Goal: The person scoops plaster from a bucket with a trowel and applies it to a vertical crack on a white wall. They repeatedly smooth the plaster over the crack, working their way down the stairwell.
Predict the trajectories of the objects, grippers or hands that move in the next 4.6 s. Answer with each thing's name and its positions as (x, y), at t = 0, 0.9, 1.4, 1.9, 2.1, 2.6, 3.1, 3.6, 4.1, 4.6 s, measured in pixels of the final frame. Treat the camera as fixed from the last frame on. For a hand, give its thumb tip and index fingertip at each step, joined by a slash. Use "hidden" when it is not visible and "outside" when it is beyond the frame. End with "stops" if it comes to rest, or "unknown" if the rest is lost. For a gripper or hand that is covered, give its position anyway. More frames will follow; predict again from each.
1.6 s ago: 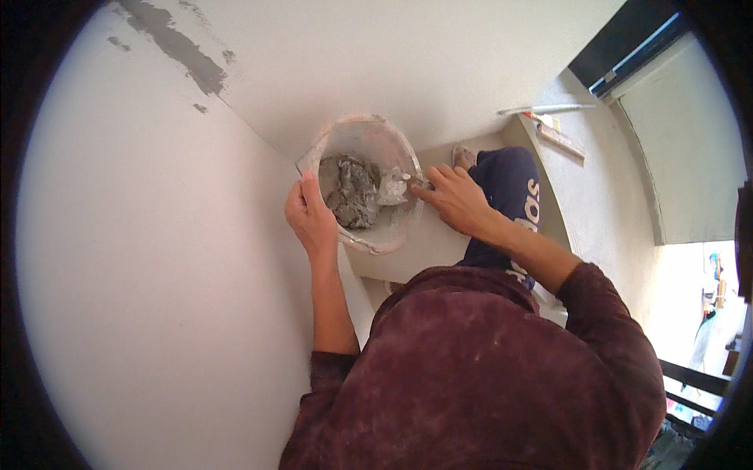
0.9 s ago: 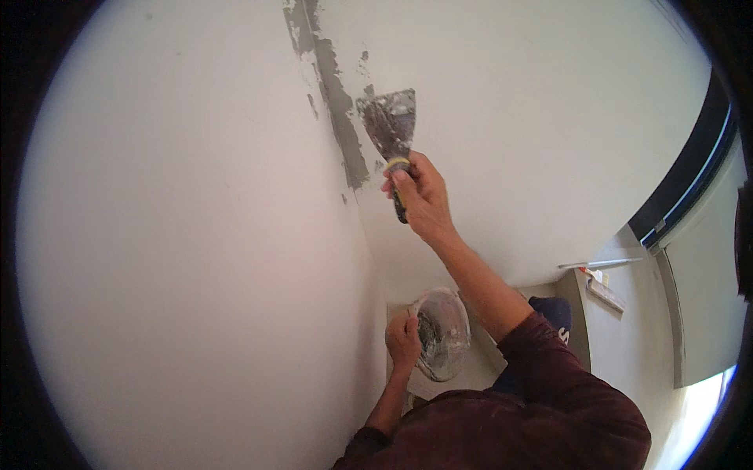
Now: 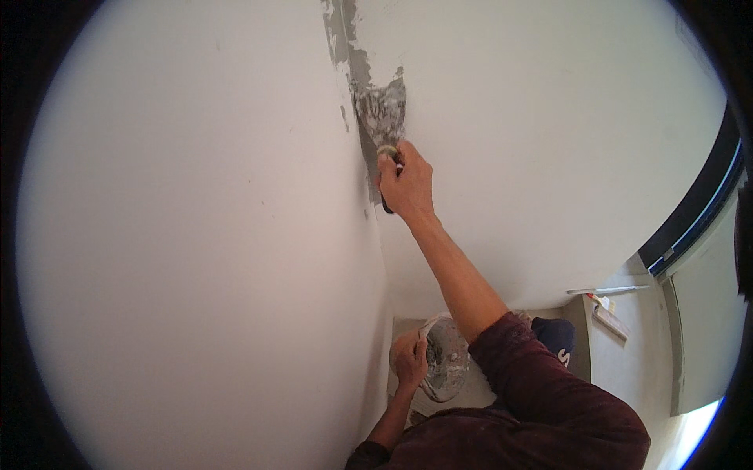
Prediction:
plastic bucket of plaster: (438, 357) (429, 371) (428, 371) (432, 375) (432, 378) (432, 385) (432, 386) (423, 406) (433, 395) (427, 397)
trowel with black and yellow handle: (384, 132) (378, 177) (364, 79) (384, 109) (364, 47) (385, 204) (370, 87) (384, 251) (361, 66) (392, 212)
left hand: (424, 342)/(420, 347) (417, 344)/(414, 347) (416, 350)/(413, 353) (419, 354)/(416, 359) (420, 359)/(415, 364) (424, 358)/(418, 363) (422, 367)/(416, 370) (417, 380)/(407, 379) (422, 377)/(415, 379) (420, 380)/(411, 384)
right hand: (384, 162)/(391, 159) (377, 195)/(383, 198) (359, 96)/(371, 97) (376, 139)/(388, 140) (355, 69)/(371, 67) (385, 210)/(392, 214) (368, 99)/(378, 113) (381, 260)/(389, 260) (348, 82)/(353, 97) (384, 228)/(387, 236)

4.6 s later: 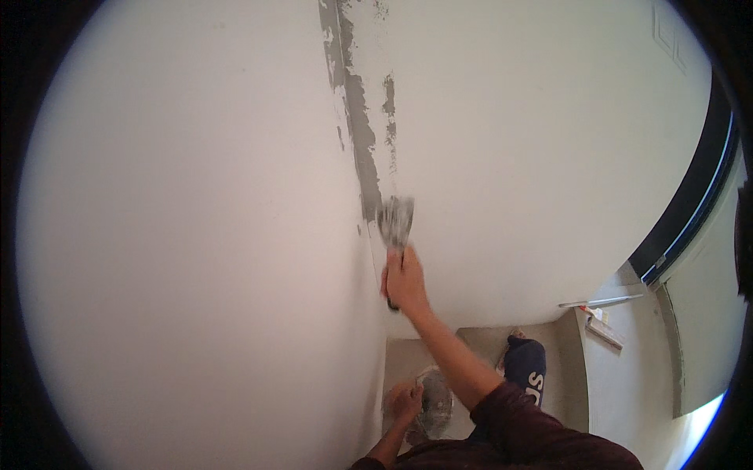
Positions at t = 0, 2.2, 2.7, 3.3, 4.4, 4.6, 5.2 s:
plastic bucket of plaster: (428, 402) (409, 405) (410, 406) (442, 376) (448, 402) (449, 402) (464, 358)
trowel with black and yellow handle: (395, 236) (368, 234) (383, 244) (508, 360) (449, 387) (442, 396) (436, 398)
left hand: (421, 386)/(413, 390) (402, 411)/(397, 400) (400, 408)/(393, 396) (395, 357)/(389, 374) (419, 341)/(394, 362) (418, 343)/(395, 363) (420, 332)/(399, 351)
right hand: (389, 251)/(392, 257) (372, 251)/(368, 259) (379, 269)/(385, 272) (512, 382)/(511, 363) (459, 404)/(461, 398) (455, 413)/(456, 412) (447, 412)/(447, 415)

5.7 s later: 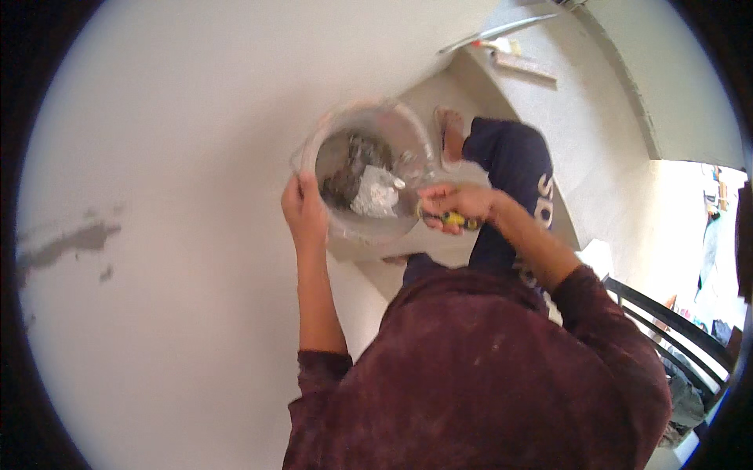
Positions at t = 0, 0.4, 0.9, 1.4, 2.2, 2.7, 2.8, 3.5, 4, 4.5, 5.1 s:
plastic bucket of plaster: (368, 172) (349, 84) (369, 76) (364, 57) stops
trowel with black and yellow handle: (400, 200) (421, 122) (416, 113) (163, 124) (123, 121) (116, 121) (134, 124) (124, 132) (102, 127) (167, 129) (151, 138)
left hand: (304, 174)/(315, 190) (325, 123)/(330, 131) (363, 116)/(356, 121) (375, 217)/(372, 214) (432, 275)/(437, 262) (426, 269)/(429, 257) (425, 271)/(429, 259) unknown
right hand: (423, 210)/(432, 223) (438, 130)/(429, 144) (437, 119)/(420, 132) (201, 132)/(182, 110) (149, 124)/(125, 113) (152, 114)/(124, 109) (165, 117)/(139, 114) (152, 129)/(125, 121) (130, 118)/(105, 116) (192, 121)/(169, 119) (176, 139)/(151, 130)

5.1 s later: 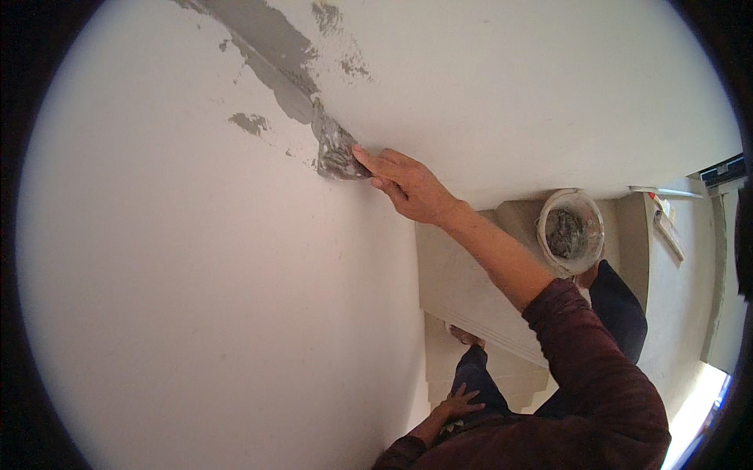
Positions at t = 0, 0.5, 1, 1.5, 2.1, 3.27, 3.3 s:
trowel with black and yellow handle: (348, 159) (292, 103) (379, 179) (341, 170) (301, 124) (340, 130) (351, 136)
right hand: (377, 185)/(357, 152) (355, 132)/(324, 90) (406, 191)/(384, 168) (365, 192)/(349, 159) (351, 154)/(321, 113) (380, 159)/(357, 125) (388, 168)/(367, 137)

